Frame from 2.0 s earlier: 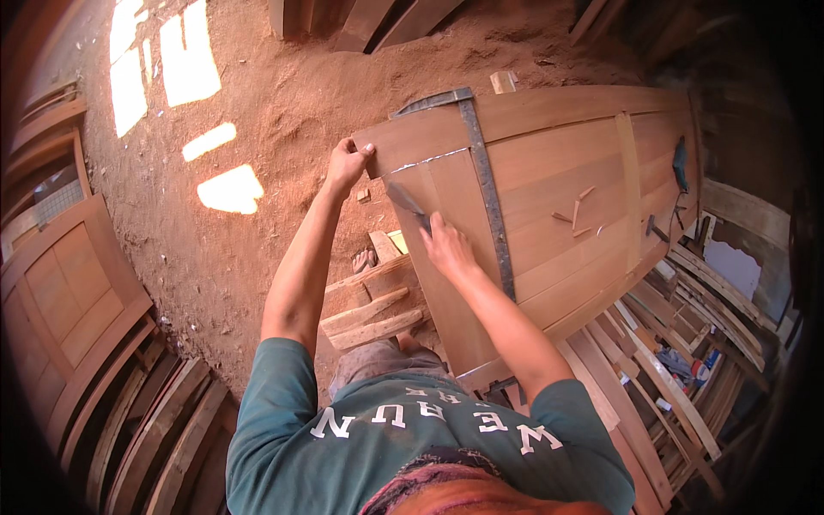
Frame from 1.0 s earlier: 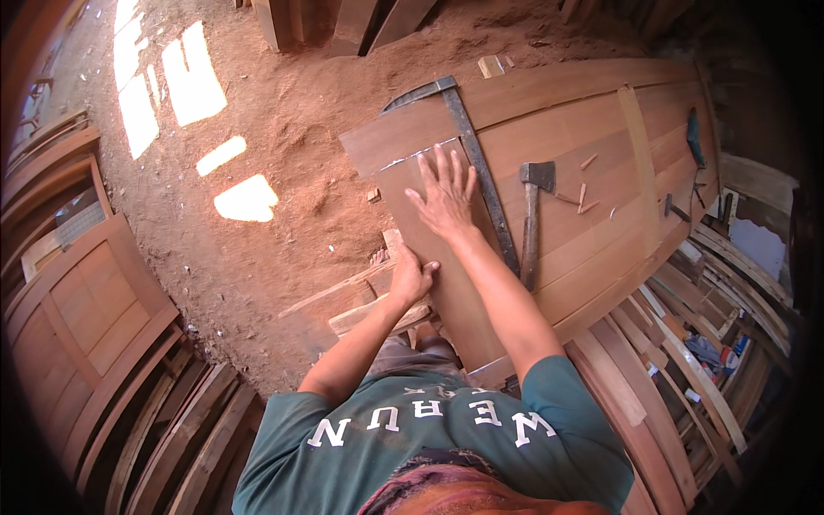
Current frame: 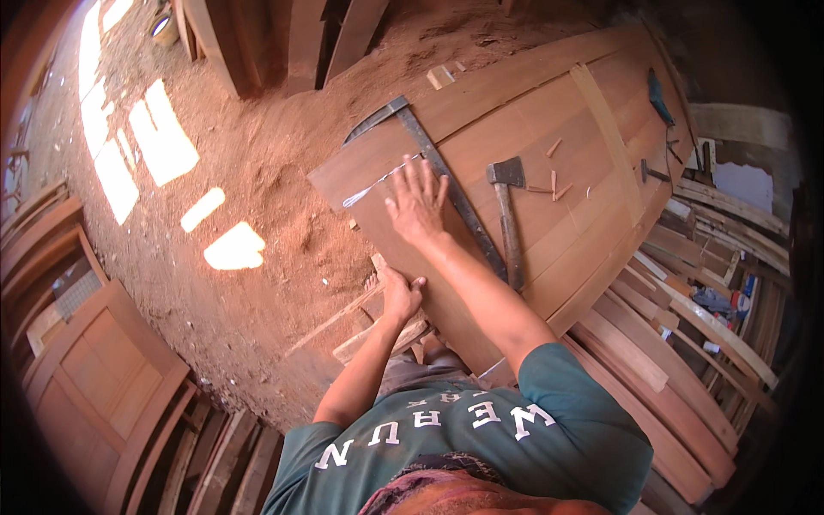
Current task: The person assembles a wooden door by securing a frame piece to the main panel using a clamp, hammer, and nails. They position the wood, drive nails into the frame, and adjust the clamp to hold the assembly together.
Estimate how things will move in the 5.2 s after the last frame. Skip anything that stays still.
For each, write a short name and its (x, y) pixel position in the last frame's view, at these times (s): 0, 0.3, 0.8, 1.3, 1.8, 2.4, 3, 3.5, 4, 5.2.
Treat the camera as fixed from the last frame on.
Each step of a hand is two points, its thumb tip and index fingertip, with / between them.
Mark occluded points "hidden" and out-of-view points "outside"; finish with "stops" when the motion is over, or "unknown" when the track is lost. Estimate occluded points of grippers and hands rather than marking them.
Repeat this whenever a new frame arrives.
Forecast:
hatchet with wooden handle: (506, 212) (506, 212) (509, 222) (508, 222) (528, 217) stops
long metal bar clamp: (463, 209) (463, 209) (463, 209) (463, 209) (463, 209) (463, 209) (463, 209) (493, 275) (497, 274) (490, 286)
left hand: (419, 279)/(385, 256) (415, 279)/(378, 254) (409, 276)/(378, 252) (378, 260)/(372, 257) (390, 256)/(380, 255) (372, 301)/(357, 283) (367, 331)/(353, 309) (400, 393)/(387, 383) (444, 396)/(434, 384) (517, 373)/(513, 367)
right hand: (385, 211)/(390, 182) (388, 217)/(394, 185) (475, 209)/(500, 187) (466, 250)/(475, 228) (535, 290)/(546, 278) (449, 380)/(457, 369) (518, 396)/(534, 384) (505, 382)/(512, 373) (506, 384)/(508, 381) (592, 326)/(590, 321)

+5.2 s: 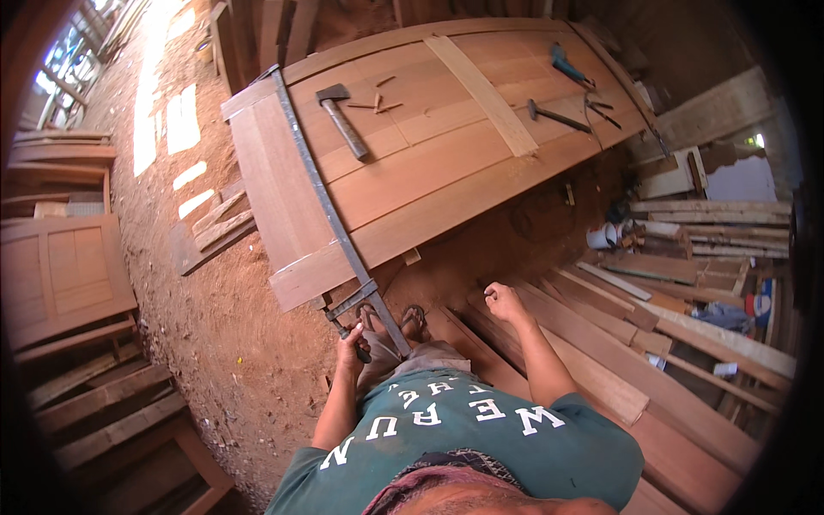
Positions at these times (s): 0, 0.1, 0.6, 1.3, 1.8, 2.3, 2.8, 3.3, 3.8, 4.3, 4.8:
teal electric drill: (565, 64) (565, 64) (565, 64) (565, 64) (565, 64) (565, 64) (557, 61) (556, 58) (501, 49) (436, 129) (440, 139)
long metal bar clamp: (326, 201) (327, 201) (319, 198) (311, 190) (310, 209) (307, 186) (314, 196) stops
left hand: (359, 326)/(359, 322) (363, 325)/(362, 321) (357, 333)/(358, 328) (345, 343)/(344, 340) (343, 349)/(344, 349) (342, 346)/(324, 361) (450, 349)/(436, 371) (465, 303)/(451, 316) (425, 278)/(411, 282) (355, 353)/(341, 355) (362, 342)/(348, 347)
right hand: (488, 297)/(487, 291) (483, 295)/(482, 289) (487, 287)/(486, 286) (521, 238)/(519, 239) (510, 231)/(507, 231) (539, 159)/(535, 159) (569, 84)/(574, 71) (558, 72)/(561, 65) (516, 70)/(518, 67) (467, 153)/(457, 131) (472, 163)/(460, 140)

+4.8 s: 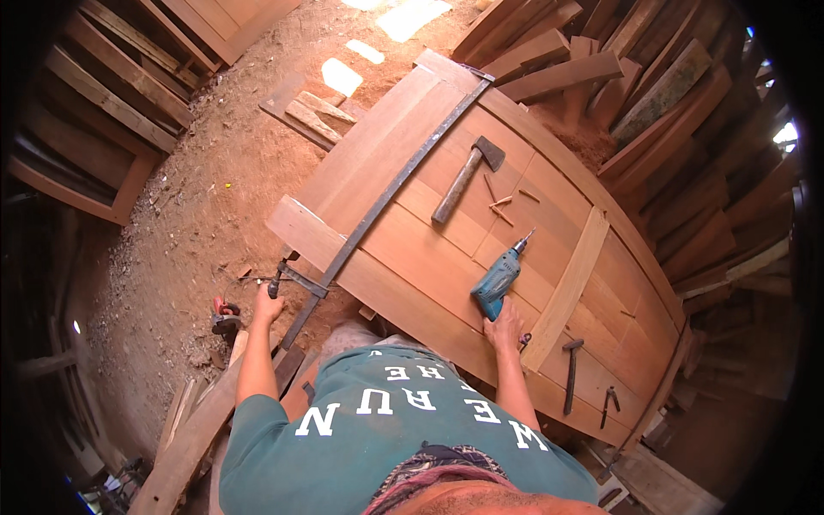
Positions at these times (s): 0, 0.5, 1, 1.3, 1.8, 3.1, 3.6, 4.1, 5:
long metal bar clamp: (390, 191) (388, 202) (380, 211) (373, 206) (393, 204) stops
left hand: (282, 298)/(273, 288) (287, 302)/(278, 290) (275, 300)/(282, 289) (227, 303)/(225, 295) (203, 275)/(206, 272) (221, 197)/(224, 190) (247, 191)/(254, 184) (234, 198)/(239, 192) (253, 190)/(258, 185)
right hand: (490, 320)/(508, 297) (492, 323)/(513, 295) (319, 306)/(326, 296) (265, 305)/(274, 303) (279, 287)/(282, 289) (273, 285)/(278, 287) stops

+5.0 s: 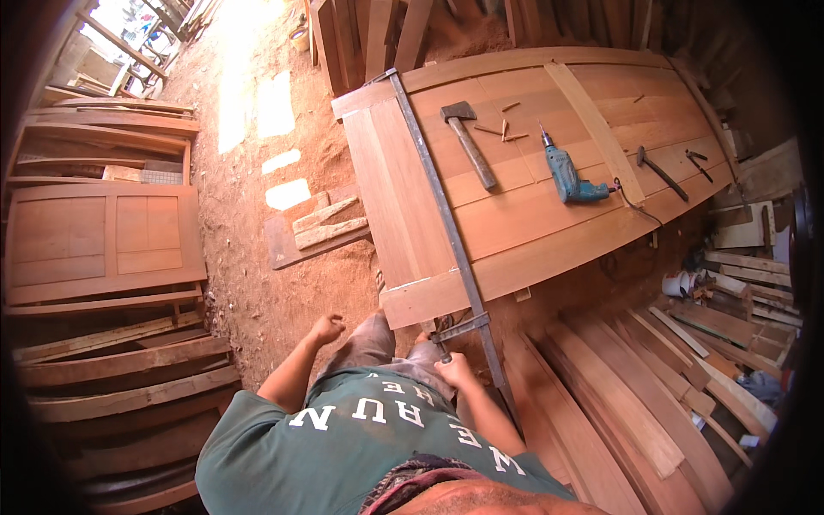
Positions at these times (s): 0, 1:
left hand: (342, 327)/(340, 320) (357, 87)/(356, 88)
right hand: (435, 366)/(441, 368) (445, 389)/(461, 381)

